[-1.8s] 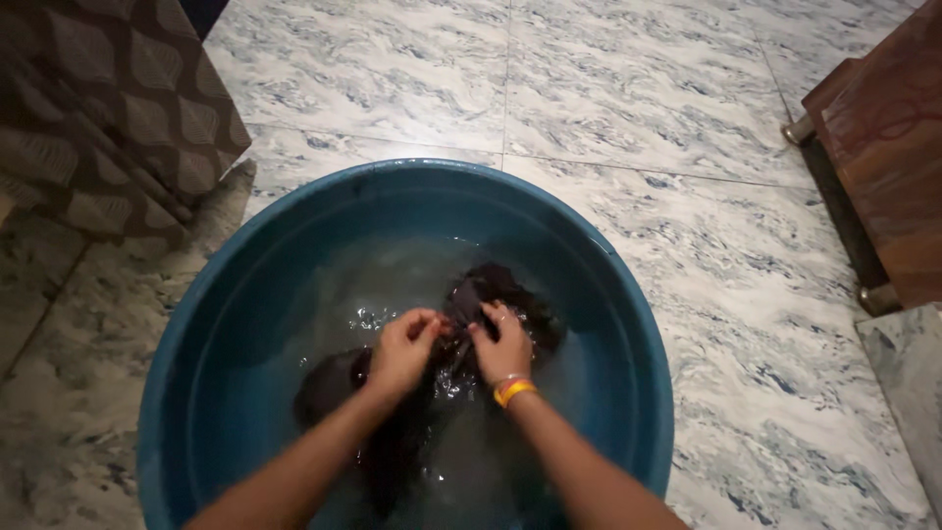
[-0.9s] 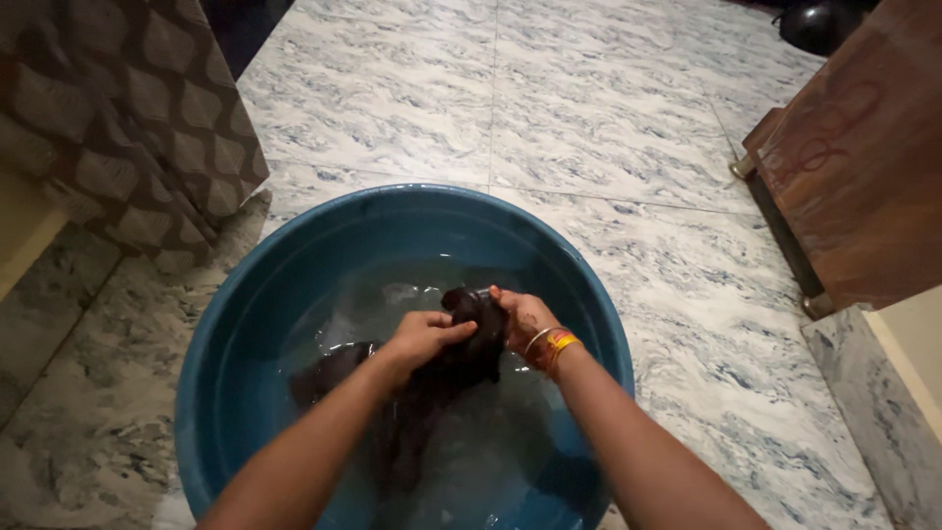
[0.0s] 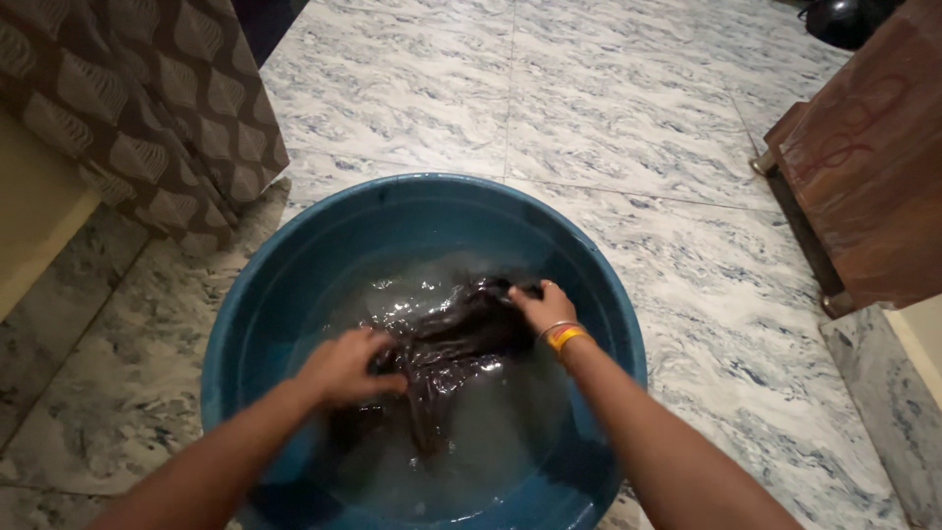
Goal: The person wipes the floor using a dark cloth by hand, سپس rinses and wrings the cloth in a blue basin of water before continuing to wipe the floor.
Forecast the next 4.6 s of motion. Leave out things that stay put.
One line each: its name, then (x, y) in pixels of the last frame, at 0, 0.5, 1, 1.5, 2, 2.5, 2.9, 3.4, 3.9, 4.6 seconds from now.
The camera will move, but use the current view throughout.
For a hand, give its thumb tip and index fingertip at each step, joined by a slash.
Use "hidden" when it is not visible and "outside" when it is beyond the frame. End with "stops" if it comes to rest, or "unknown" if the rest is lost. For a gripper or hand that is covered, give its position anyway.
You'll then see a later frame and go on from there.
dark cloth: (449, 350) (452, 328) (432, 342) (439, 348) (435, 351) (421, 309) (441, 272) (443, 333) (466, 356) (431, 252)
left hand: (403, 390)/(388, 355) (365, 334)/(387, 328) (317, 255)/(331, 255) (398, 395)/(401, 325) (413, 373)/(414, 320) (402, 279)/(416, 281) (439, 320)/(421, 252) (433, 346)/(441, 315) (448, 386)/(460, 354) (431, 170)/(433, 158)
right hand: (510, 291)/(524, 289) (412, 392)/(439, 352) (553, 262)/(542, 272) (483, 360)/(485, 300) (487, 341)/(506, 296) (438, 336)/(447, 291) (465, 265)/(463, 258) (452, 351)/(447, 312) (457, 383)/(457, 331) (405, 240)/(397, 200)

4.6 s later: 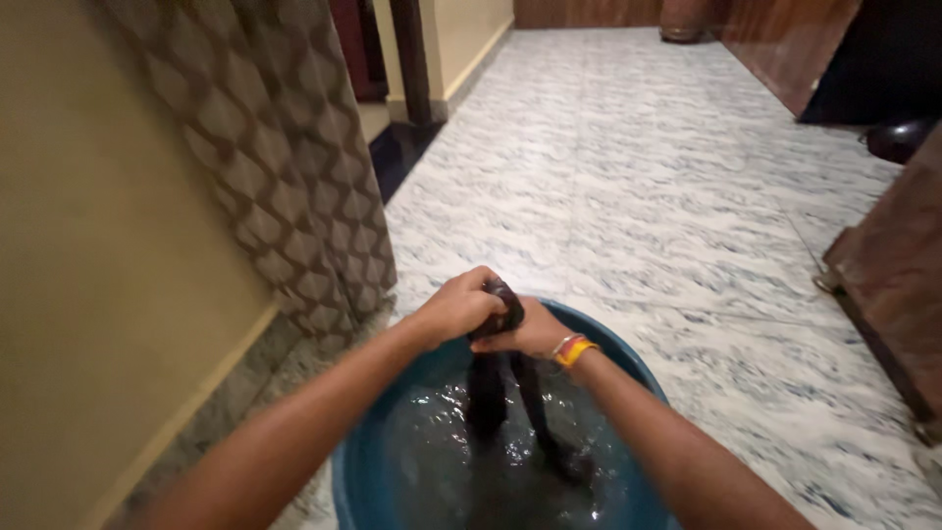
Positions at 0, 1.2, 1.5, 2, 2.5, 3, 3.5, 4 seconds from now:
dark cloth: (497, 361) (489, 412) (517, 322) (502, 329) (510, 360) (514, 368) (525, 368) (534, 375)
left hand: (499, 304)/(501, 294) (471, 385)/(490, 366) (514, 271)/(526, 270) (419, 276)/(434, 282) (455, 365)/(456, 376) (466, 385)/(482, 416) (452, 379)/(472, 404) (446, 380)/(461, 393)
right hand: (479, 351)/(476, 321) (493, 433)/(496, 376) (489, 371)/(495, 354) (521, 366)/(531, 344) (521, 374)/(533, 342) (513, 360)/(526, 330) (531, 356)/(542, 334) (534, 356)/(548, 333)

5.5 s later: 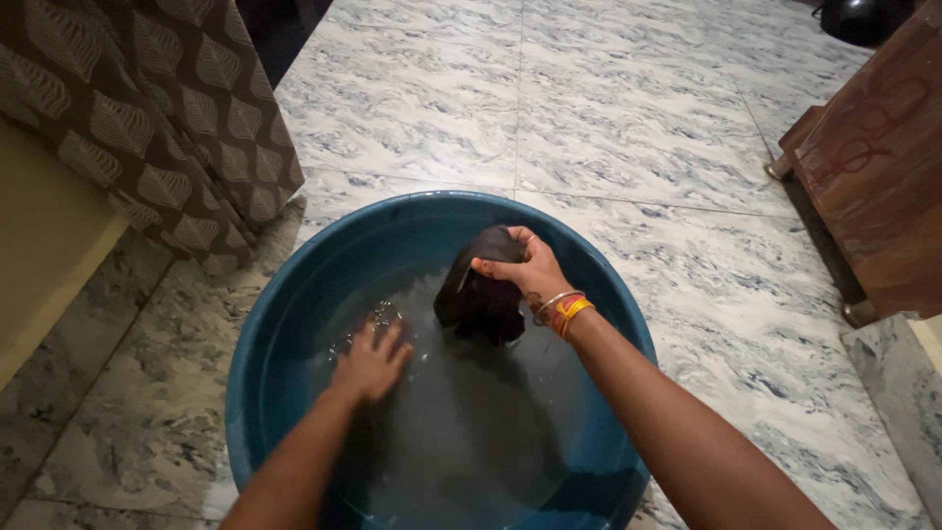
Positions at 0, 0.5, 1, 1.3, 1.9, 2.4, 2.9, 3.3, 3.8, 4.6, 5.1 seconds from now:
dark cloth: (480, 291) (467, 286) (453, 280) (489, 278) (503, 261) (500, 259) (492, 262) (483, 274) (492, 277) (468, 294) (457, 298)
left hand: (405, 344)/(390, 324) (422, 279)/(430, 291) (434, 272)/(473, 272) (446, 303)/(459, 318) (436, 318)/(440, 320) (417, 328)/(413, 329) (423, 303)/(418, 295) (428, 264)/(478, 281) (451, 252)/(509, 304) (473, 325)/(471, 298) (466, 319)/(474, 336)
right hand: (480, 266)/(494, 238) (448, 302)/(454, 254) (428, 245)/(438, 221) (498, 221)/(503, 209) (535, 196)/(542, 186) (532, 191)/(541, 181) (497, 203)/(508, 175) (501, 190)/(476, 187) (541, 174)/(506, 203) (497, 237)/(497, 229) (494, 273)/(480, 234)

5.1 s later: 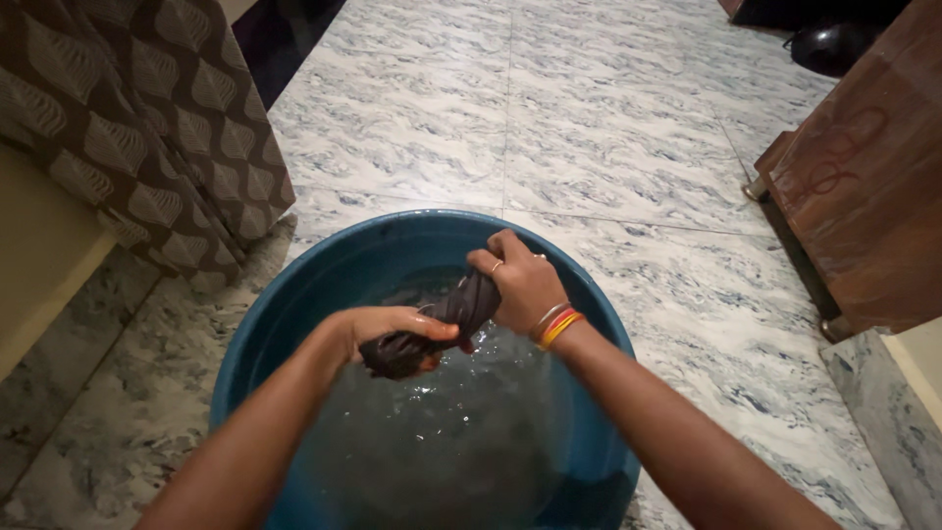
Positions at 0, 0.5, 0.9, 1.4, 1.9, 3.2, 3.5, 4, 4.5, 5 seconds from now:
dark cloth: (446, 315) (461, 307) (460, 300) (450, 307) (463, 299) (427, 277) (311, 261) (219, 288) (226, 288) (260, 276)
blue plastic basin: (425, 393) (425, 393) (425, 393) (425, 393) (425, 393) (425, 393) (425, 393) (440, 387) (442, 385) (461, 336)
left hand: (455, 335)/(463, 353) (434, 314)/(439, 292) (426, 289)/(443, 267) (448, 357)/(448, 368) (431, 303)/(445, 283) (409, 282)/(403, 267) (285, 278)/(273, 257) (230, 320)/(231, 319) (239, 326)/(242, 326) (274, 309)/(267, 311)
right hand: (482, 291)/(469, 252) (476, 338)/(483, 324) (461, 334)/(458, 330) (482, 300)/(466, 244) (471, 333)/(475, 329) (435, 308)/(439, 304) (335, 323)/(395, 248) (203, 459)/(269, 349) (209, 459)/(275, 351) (285, 417)/(303, 340)

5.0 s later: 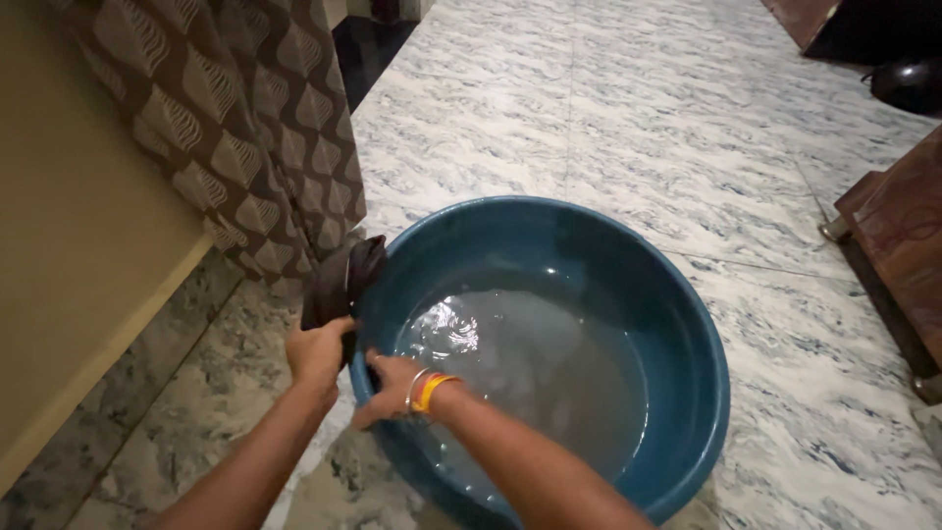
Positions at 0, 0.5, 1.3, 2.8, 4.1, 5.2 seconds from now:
dark cloth: (341, 286) (424, 270) (487, 243) outside hidden hidden
blue plastic basin: (537, 361) (581, 253) (613, 174) hidden hidden hidden
left hand: (352, 318)/(344, 319) (440, 290)/(431, 291) (502, 267)/(489, 262) outside unknown
right hand: (356, 424)/(372, 349) (480, 342)/(461, 291) (553, 243)/(555, 238) outside unknown

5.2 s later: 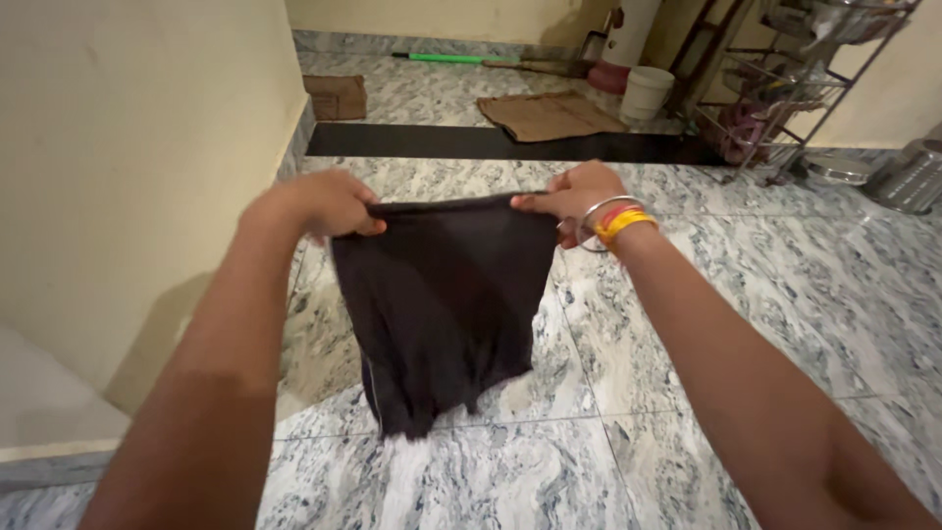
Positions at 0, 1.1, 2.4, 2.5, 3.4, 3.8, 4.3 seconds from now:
dark cloth: (442, 306) (438, 348) (279, 428) (310, 419) (587, 401) (586, 395) (626, 330)
left hand: (376, 229)/(369, 212) (469, 359)/(449, 332) (300, 428)/(258, 422) (346, 422)/(299, 418) (633, 432)/(607, 390) (632, 425)/(605, 386) (667, 366)/(648, 326)
right hand: (516, 200)/(555, 210) (609, 389)/(600, 384) (429, 395)/(434, 374) (469, 394)/(471, 377) (696, 457)/(708, 446) (669, 434)/(677, 421) (764, 431)/(784, 427)

